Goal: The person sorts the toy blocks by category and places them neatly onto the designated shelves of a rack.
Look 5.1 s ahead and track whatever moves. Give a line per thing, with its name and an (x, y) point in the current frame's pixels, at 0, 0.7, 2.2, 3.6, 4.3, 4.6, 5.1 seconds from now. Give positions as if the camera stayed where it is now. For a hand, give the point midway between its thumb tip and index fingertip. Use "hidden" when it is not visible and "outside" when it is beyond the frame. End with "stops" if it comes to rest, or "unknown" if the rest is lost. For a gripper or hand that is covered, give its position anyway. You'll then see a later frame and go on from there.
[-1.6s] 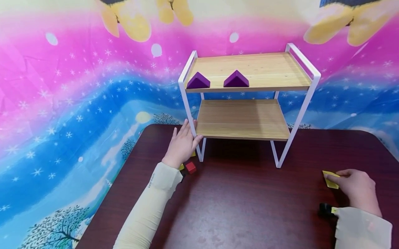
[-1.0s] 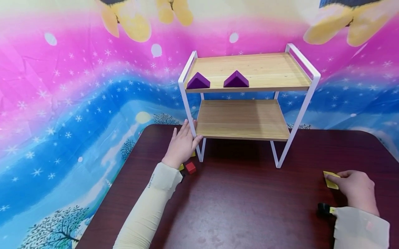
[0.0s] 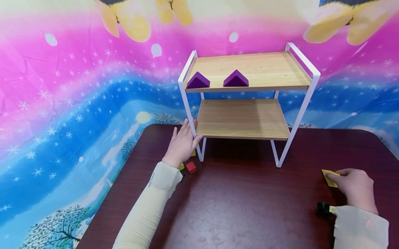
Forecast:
yellow triangular block: (330, 178) (333, 175) (336, 167) (338, 159) (338, 154) (337, 151) (331, 148)
right hand: (338, 176) (342, 173) (347, 166) (348, 159) (347, 155) (346, 151) (341, 149)

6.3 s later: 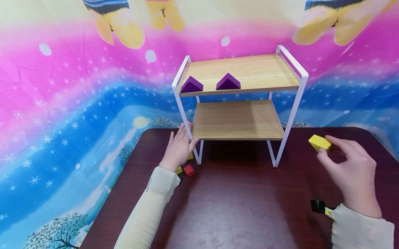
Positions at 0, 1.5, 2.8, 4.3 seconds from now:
yellow triangular block: (319, 143) (303, 142) (282, 144) (273, 135)
right hand: (328, 143) (310, 143) (289, 146) (280, 136)

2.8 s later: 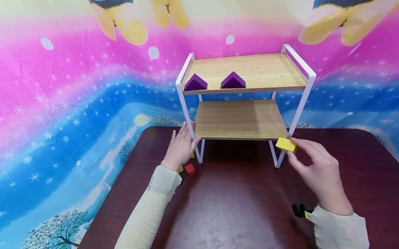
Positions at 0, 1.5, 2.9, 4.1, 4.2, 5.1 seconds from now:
yellow triangular block: (286, 145) (278, 136) (281, 114) (281, 103) (282, 101) (284, 85)
right hand: (293, 147) (285, 137) (289, 116) (291, 104) (293, 102) (292, 84)

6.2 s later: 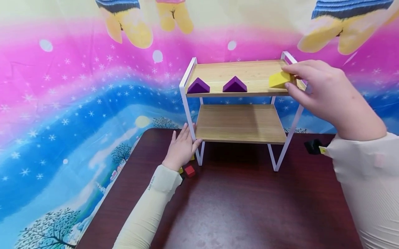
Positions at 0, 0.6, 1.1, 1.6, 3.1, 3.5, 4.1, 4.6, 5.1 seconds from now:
yellow triangular block: (281, 80) (276, 83) stops
right hand: (287, 77) (280, 79) (278, 80) (277, 81) (283, 87) (285, 96) (290, 105) (299, 117) (305, 122)

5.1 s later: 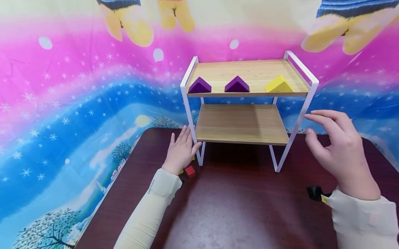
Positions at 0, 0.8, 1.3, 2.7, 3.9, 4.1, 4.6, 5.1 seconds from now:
left hand: (200, 135) (199, 136) (199, 137) (196, 145) (182, 149) (181, 150) (179, 153) (179, 153)
right hand: (310, 124) (305, 126) (297, 130) (286, 135) (285, 136) unknown

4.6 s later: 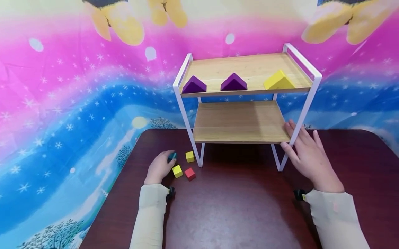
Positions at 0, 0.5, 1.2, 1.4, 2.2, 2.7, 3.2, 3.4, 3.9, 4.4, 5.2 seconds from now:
teal cube block: (173, 156) (173, 156) (171, 157) (171, 157) (172, 155) (172, 154) (174, 153) (174, 153) (176, 152) (178, 151) (181, 149)
left hand: (177, 155) (176, 155) (176, 155) (176, 155) (176, 153) (176, 153) (178, 152) (179, 152) (181, 152) (183, 151) (186, 150)

